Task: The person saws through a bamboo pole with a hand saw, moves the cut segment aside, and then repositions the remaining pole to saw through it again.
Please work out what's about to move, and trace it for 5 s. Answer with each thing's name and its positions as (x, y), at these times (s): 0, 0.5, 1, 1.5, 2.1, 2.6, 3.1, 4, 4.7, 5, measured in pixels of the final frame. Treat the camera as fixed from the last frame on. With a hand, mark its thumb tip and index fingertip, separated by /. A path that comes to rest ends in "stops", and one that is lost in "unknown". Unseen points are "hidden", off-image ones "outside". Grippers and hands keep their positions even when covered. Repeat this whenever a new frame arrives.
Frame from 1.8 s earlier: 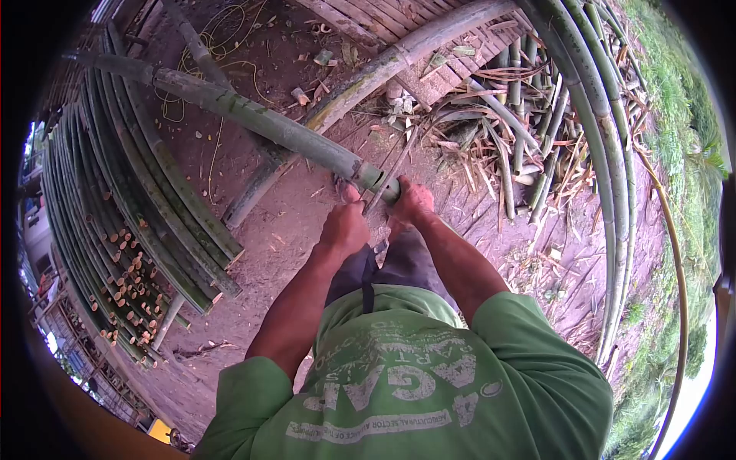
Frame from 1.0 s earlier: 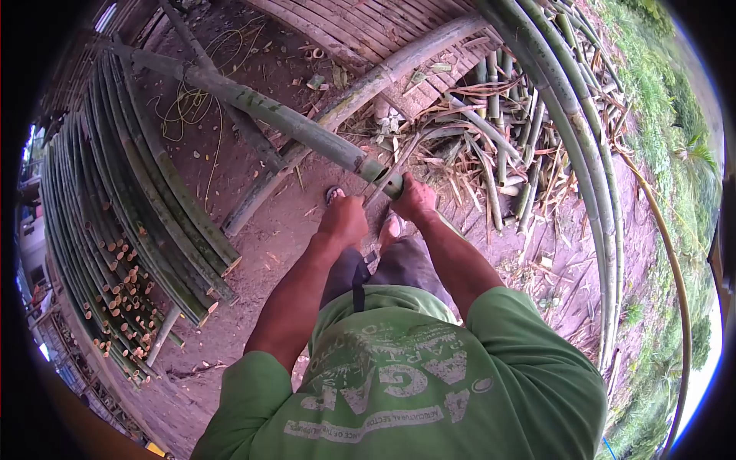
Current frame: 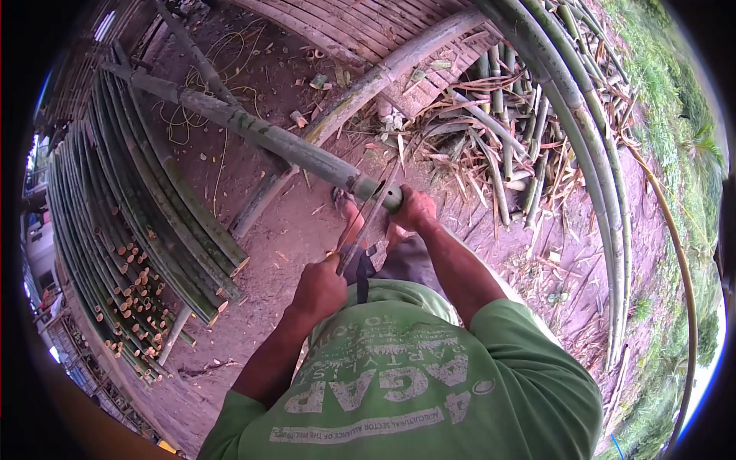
bow saw with orange blade: (369, 216) (368, 239) (389, 200) (335, 171) (216, 227) (181, 212) (189, 210) (169, 191) (218, 209) (228, 219)
grey-green bamboo pole segment: (236, 121) (236, 121) (236, 121) (236, 121) outside (137, 113) (156, 109) (110, 215) (134, 244) (134, 244)
mossy green bamboo pole: (397, 200) (409, 194) (445, 173) (413, 169) (402, 156) (402, 156) (402, 156) (402, 156) (417, 159) (404, 153)
left hand: (341, 275)/(338, 263) (338, 282)/(333, 274) (344, 249)/(343, 241) (288, 252)/(271, 259) (237, 306)/(231, 317) (214, 284)/(210, 299) (214, 277)/(212, 290) (209, 293)/(200, 312) (233, 282)/(226, 295) (241, 280)/(232, 290)
right hand: (395, 216)/(401, 197) (409, 215)/(418, 194) (437, 191)/(446, 166) (413, 190)/(423, 168) (437, 68)/(440, 38) (258, 238)/(270, 221) (296, 246)/(306, 205) (231, 309)/(223, 297) (463, 246)/(480, 221) (446, 227)/(458, 205)

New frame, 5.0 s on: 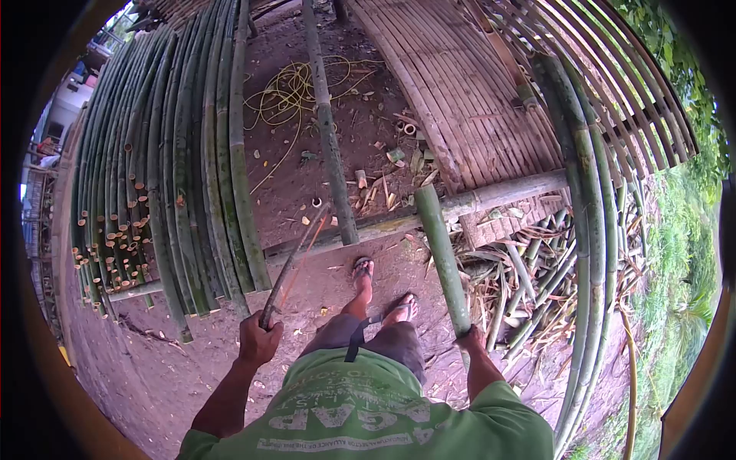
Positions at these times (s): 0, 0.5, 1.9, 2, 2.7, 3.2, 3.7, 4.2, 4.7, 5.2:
bow saw with orange blade: (294, 262) (299, 246) (316, 222) (317, 217) (333, 210) (314, 218) (360, 227) (386, 226) (399, 224) (392, 265)
mossy green bamboo pole: (446, 267) (366, 121) (357, 45) (353, 47) (369, 58) (397, 110) (375, 107) (377, 108) (380, 102) (388, 126)
left hand: (280, 323)/(267, 327) (284, 302)/(273, 302) (300, 269)/(291, 268) (299, 263)/(291, 261) (311, 233)/(312, 226) (270, 272)/(258, 270) (307, 276)/(287, 263) (328, 255)/(319, 247) (336, 245)/(336, 240) (313, 283)/(313, 280)
right hand: (452, 343)/(468, 329) (435, 310)/(465, 280) (371, 53)/(396, 35) (380, 110)/(404, 84) (419, 207)/(440, 179) (429, 257)/(460, 236) (405, 244)/(429, 247) (419, 228)/(428, 240) (418, 231)/(431, 244) (429, 277)/(436, 273)

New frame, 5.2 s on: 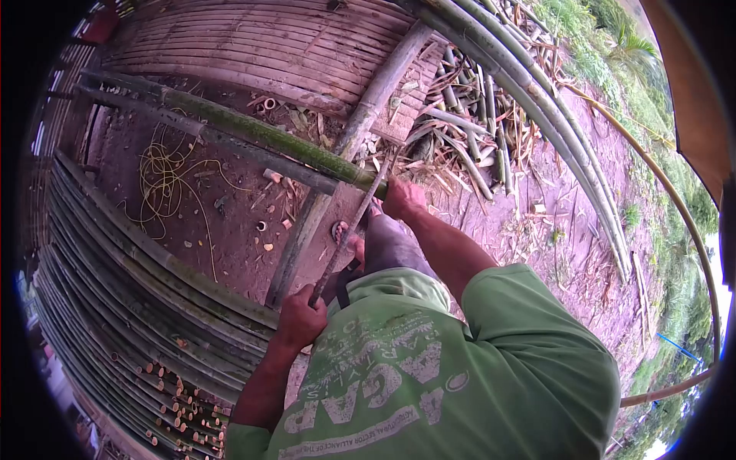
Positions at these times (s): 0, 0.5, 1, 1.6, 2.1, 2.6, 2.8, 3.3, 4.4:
bow saw with orange blade: (354, 224) (367, 226) (387, 232) (399, 207) (401, 223) (395, 227) (394, 222) (382, 251) (390, 225)
mossy green bamboo pole: (247, 127) (261, 132) (268, 157) (281, 164) (271, 162) (282, 167) (275, 166) (266, 190) (267, 180)
left hand: (318, 298)/(315, 296) (337, 296)/(334, 296) (364, 294)/(359, 292) (380, 266)/(376, 264) (383, 274)/(377, 276) (372, 284)/(365, 283) (371, 271)/(367, 270) (363, 296)/(355, 294) (370, 267)/(366, 268)
right hand: (391, 200)/(394, 191) (397, 212)/(399, 201) (399, 240)/(400, 227) (395, 240)/(398, 230) (397, 247)/(398, 236) (403, 249)/(402, 236) (398, 247)/(398, 236) (384, 271)/(383, 263) (392, 253)/(392, 243)

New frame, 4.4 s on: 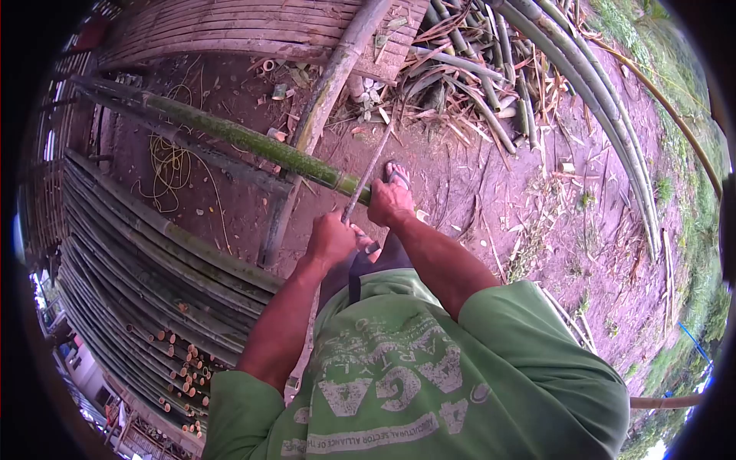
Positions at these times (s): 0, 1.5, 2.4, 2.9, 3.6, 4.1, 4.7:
bow saw with orange blade: (369, 170) (363, 181) (370, 151) (357, 182) (377, 150) (342, 211) (381, 182)
mossy green bamboo pole: (236, 135) (238, 124) (221, 112) (222, 118) (239, 109) (225, 109) (227, 137)
left hand: (346, 219)/(342, 221) (331, 256)/(328, 256) (339, 212)/(333, 216) (325, 256)/(320, 257) (341, 213)/(334, 216) (310, 276)/(307, 270) (356, 240)/(352, 236)
right hand: (379, 204)/(381, 192) (397, 194)/(397, 184) (393, 192)/(397, 177) (396, 188)/(396, 177) (390, 192)/(389, 180) (390, 196)/(390, 184) (405, 196)/(417, 189)

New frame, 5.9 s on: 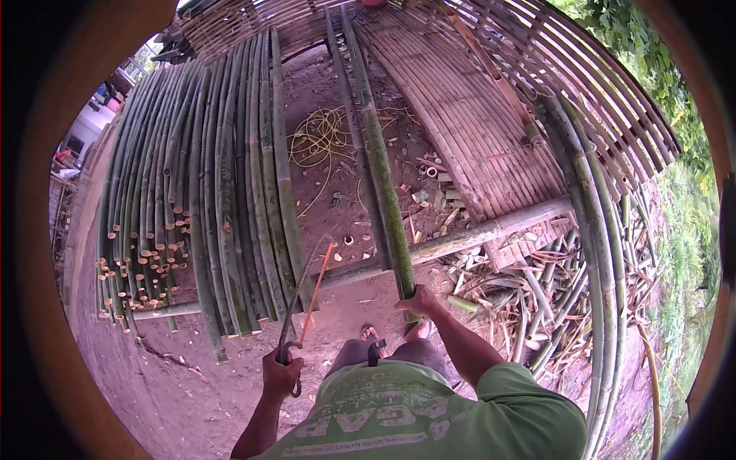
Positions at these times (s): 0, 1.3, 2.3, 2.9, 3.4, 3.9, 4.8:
bow saw with orange blade: (308, 293) (233, 310) (288, 276) (457, 279) (498, 260) (452, 250) (391, 221)
mossy green bamboo pole: (379, 161) (224, 197) hidden hidden hidden hidden hidden
long mottled bamboo pole: hidden hidden hidden (611, 302) (609, 300) (531, 327) (499, 323)
left hand: (300, 358)/(290, 363) (248, 383)/(239, 389) (262, 352)/(254, 355) (419, 352)/(412, 348) (481, 325)/(474, 325) (428, 313)/(420, 315) (359, 280)/(355, 283)
right hand: (396, 306)/(412, 295) (295, 309)/(310, 294) (367, 371)/(369, 362) (599, 304)/(617, 293) (607, 291)/(612, 287) (533, 347)/(538, 340) (509, 357)/(527, 335)

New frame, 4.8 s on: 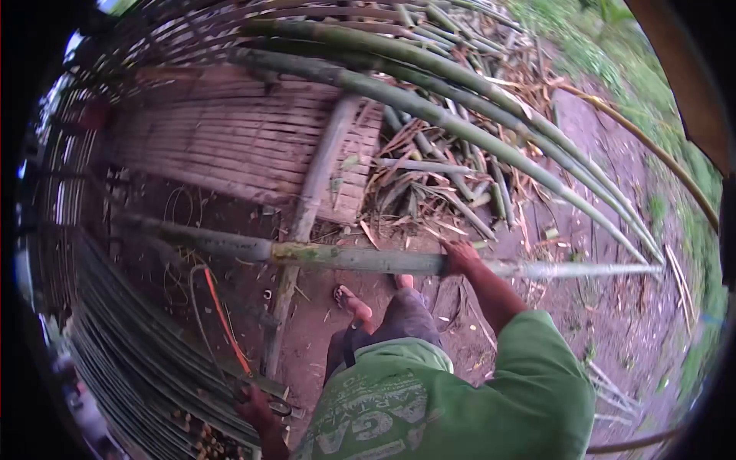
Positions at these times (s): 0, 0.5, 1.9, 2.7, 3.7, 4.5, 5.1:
bow saw with orange blade: (221, 324) (230, 367) (245, 355) (223, 324) (221, 354) (221, 320) (247, 344)
long mottled bamboo pole: (403, 263) (267, 251) (256, 279) (229, 266) (222, 286) (234, 290) (231, 294)
left hand: (250, 385)/(252, 389) (276, 407)/(276, 417) (278, 381)/(272, 386) (253, 346)/(249, 353) (245, 381)/(240, 385) (229, 381)/(219, 386) (228, 386)/(224, 385)
right hand: (444, 280)/(442, 242) (404, 288)/(406, 264) (460, 313)/(446, 287) (431, 328)/(430, 300) (346, 365)/(355, 334) (346, 357)/(352, 334) (344, 361)/(349, 335)

